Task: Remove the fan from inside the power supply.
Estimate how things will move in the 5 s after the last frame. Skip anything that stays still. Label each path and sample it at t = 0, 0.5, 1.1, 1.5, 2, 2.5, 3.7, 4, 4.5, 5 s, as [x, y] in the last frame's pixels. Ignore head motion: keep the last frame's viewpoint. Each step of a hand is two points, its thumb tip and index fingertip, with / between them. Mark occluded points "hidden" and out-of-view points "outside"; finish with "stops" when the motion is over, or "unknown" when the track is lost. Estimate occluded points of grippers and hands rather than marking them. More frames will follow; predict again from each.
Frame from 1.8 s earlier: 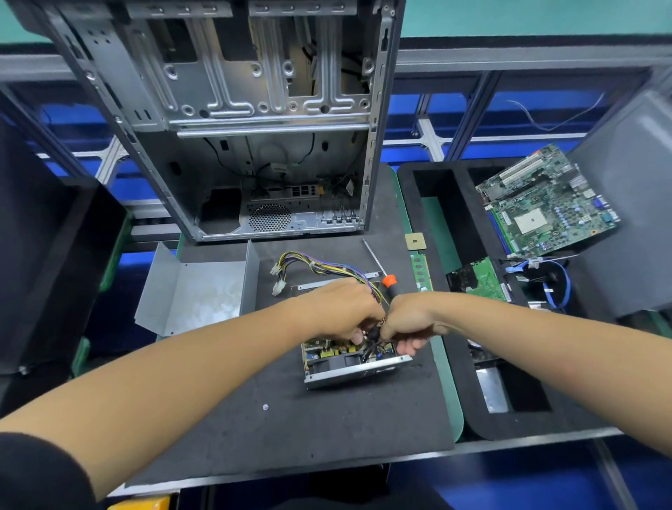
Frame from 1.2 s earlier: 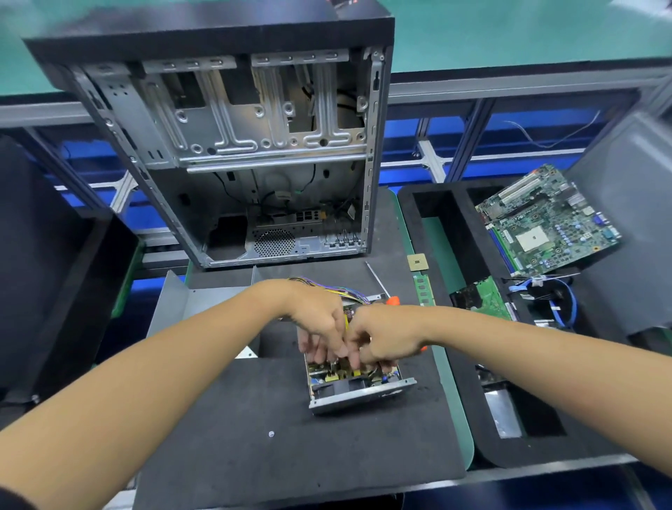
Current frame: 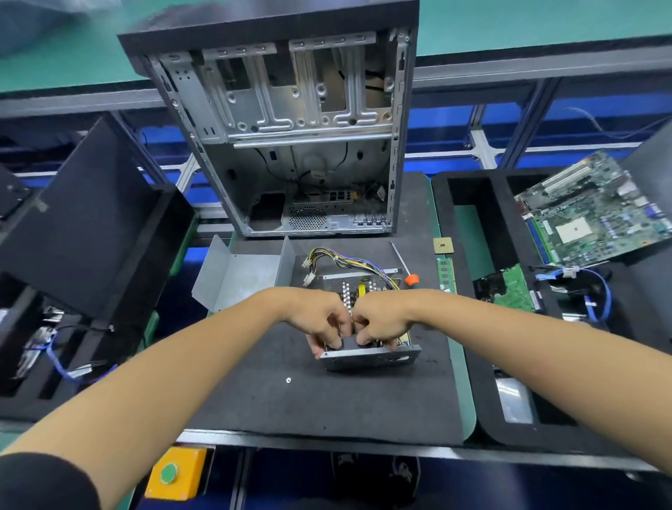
small black cooling fan: [350, 343] [353, 343] [350, 341] [343, 331] [349, 337] [331, 291] [236, 257] [248, 270] [252, 277] [251, 281]
left hand: [335, 341]/[343, 338] [345, 346]/[338, 342] [348, 348]/[334, 342] [341, 350]/[337, 334] [339, 334]/[332, 323] [327, 267]/[325, 261] [222, 238]/[214, 249] [233, 251]/[233, 247] [238, 266]/[242, 257] [239, 254]/[243, 247]
right hand: [358, 336]/[368, 335] [361, 333]/[371, 336] [367, 330]/[368, 336] [364, 320]/[360, 326] [357, 335]/[363, 320] [336, 260]/[338, 270] [245, 238]/[250, 239] [259, 242]/[254, 244] [261, 251]/[258, 250] [249, 242]/[248, 238]

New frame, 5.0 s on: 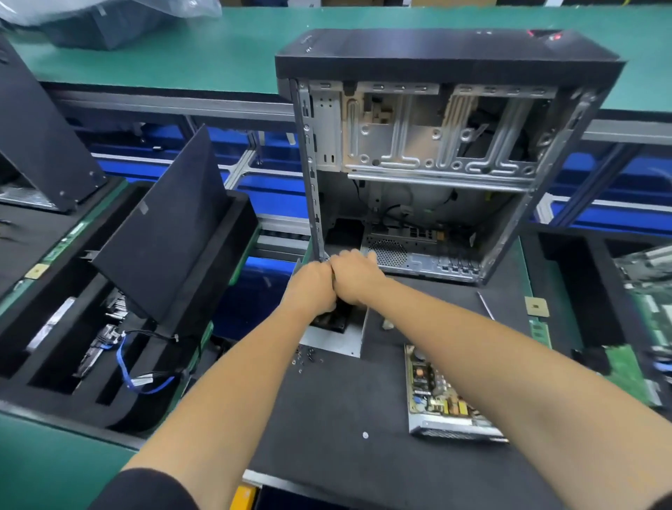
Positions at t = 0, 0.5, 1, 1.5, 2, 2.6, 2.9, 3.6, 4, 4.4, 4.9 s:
power supply circuit board with cables: [443, 392] [443, 392] [443, 392] [443, 392] [443, 392] [443, 392] [466, 389] [452, 386] stops
left hand: [325, 285]/[329, 276] [432, 300]/[431, 295] [459, 332]/[448, 325] [433, 304]/[434, 299] [479, 295]/[483, 291] [444, 327]/[434, 312] [405, 286]/[406, 288] [435, 327]/[454, 334] [440, 332]/[452, 338] [442, 329]/[453, 334] [435, 328]/[448, 336]
right hand: [337, 274]/[334, 268] [448, 286]/[447, 282] [476, 331]/[483, 329] [477, 328]/[487, 332] [524, 294]/[530, 250] [475, 325]/[467, 320] [513, 342]/[510, 364] [481, 365]/[445, 354] [471, 362]/[446, 359] [475, 364]/[450, 366] [484, 360]/[449, 357]

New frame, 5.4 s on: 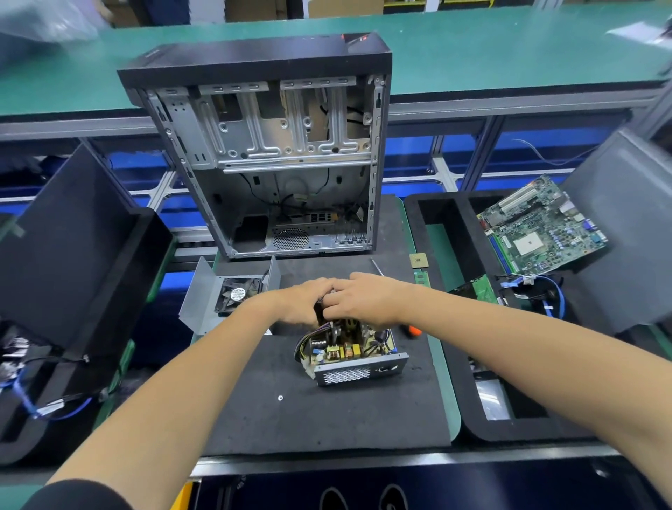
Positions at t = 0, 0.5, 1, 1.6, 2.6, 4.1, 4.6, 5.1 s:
left hand: [314, 322]/[340, 292] [322, 325]/[352, 287] [330, 325]/[349, 300] [326, 307]/[352, 294] [327, 297]/[363, 296] [341, 302]/[370, 296] [340, 295]/[381, 289] [344, 302]/[381, 291]
right hand: [359, 308]/[336, 313] [378, 318]/[348, 319] [373, 319]/[342, 321] [386, 313]/[359, 295] [384, 324]/[397, 299] [403, 341]/[403, 336] [407, 341]/[410, 334] [408, 341]/[409, 332]

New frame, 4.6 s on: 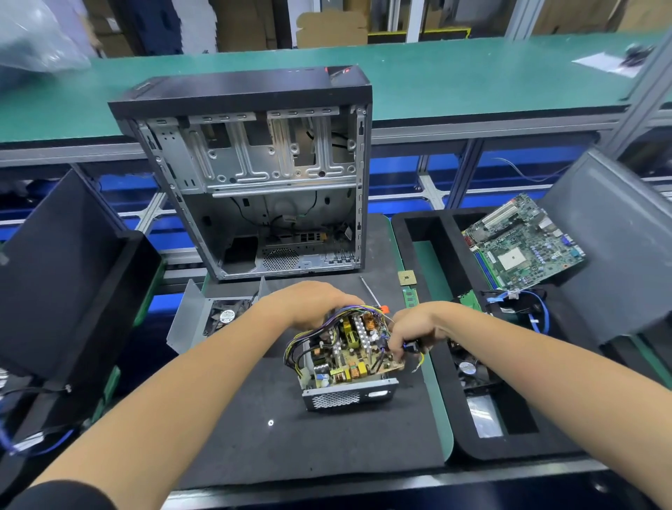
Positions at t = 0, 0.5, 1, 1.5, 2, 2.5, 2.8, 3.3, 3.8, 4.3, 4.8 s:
power supply circuit board with cables: [346, 349] [346, 349] [348, 351] [347, 350] [344, 337] [322, 287] [320, 287] [323, 297] [323, 301] [320, 299] [313, 295]
power supply metal base tray with vent grille: [350, 385] [348, 383] [350, 386] [352, 388] [346, 372] [346, 372] [346, 372] [346, 372] [346, 372] [347, 371] [326, 372]
left hand: [329, 315]/[370, 308] [333, 322]/[369, 311] [328, 336]/[369, 311] [331, 327]/[373, 315] [323, 313]/[370, 299] [299, 250]/[344, 246] [298, 255]/[337, 249] [298, 269]/[335, 266] [303, 276]/[335, 274] [301, 268]/[336, 260] [293, 269]/[317, 265]
right hand: [397, 360]/[399, 352] [398, 359]/[399, 351] [399, 358]/[401, 344] [394, 364]/[394, 347] [396, 348]/[398, 337] [367, 297]/[365, 284] [360, 292]/[359, 280] [361, 306]/[361, 300] [355, 308]/[363, 301] [332, 329]/[338, 317] [325, 312]/[326, 317]

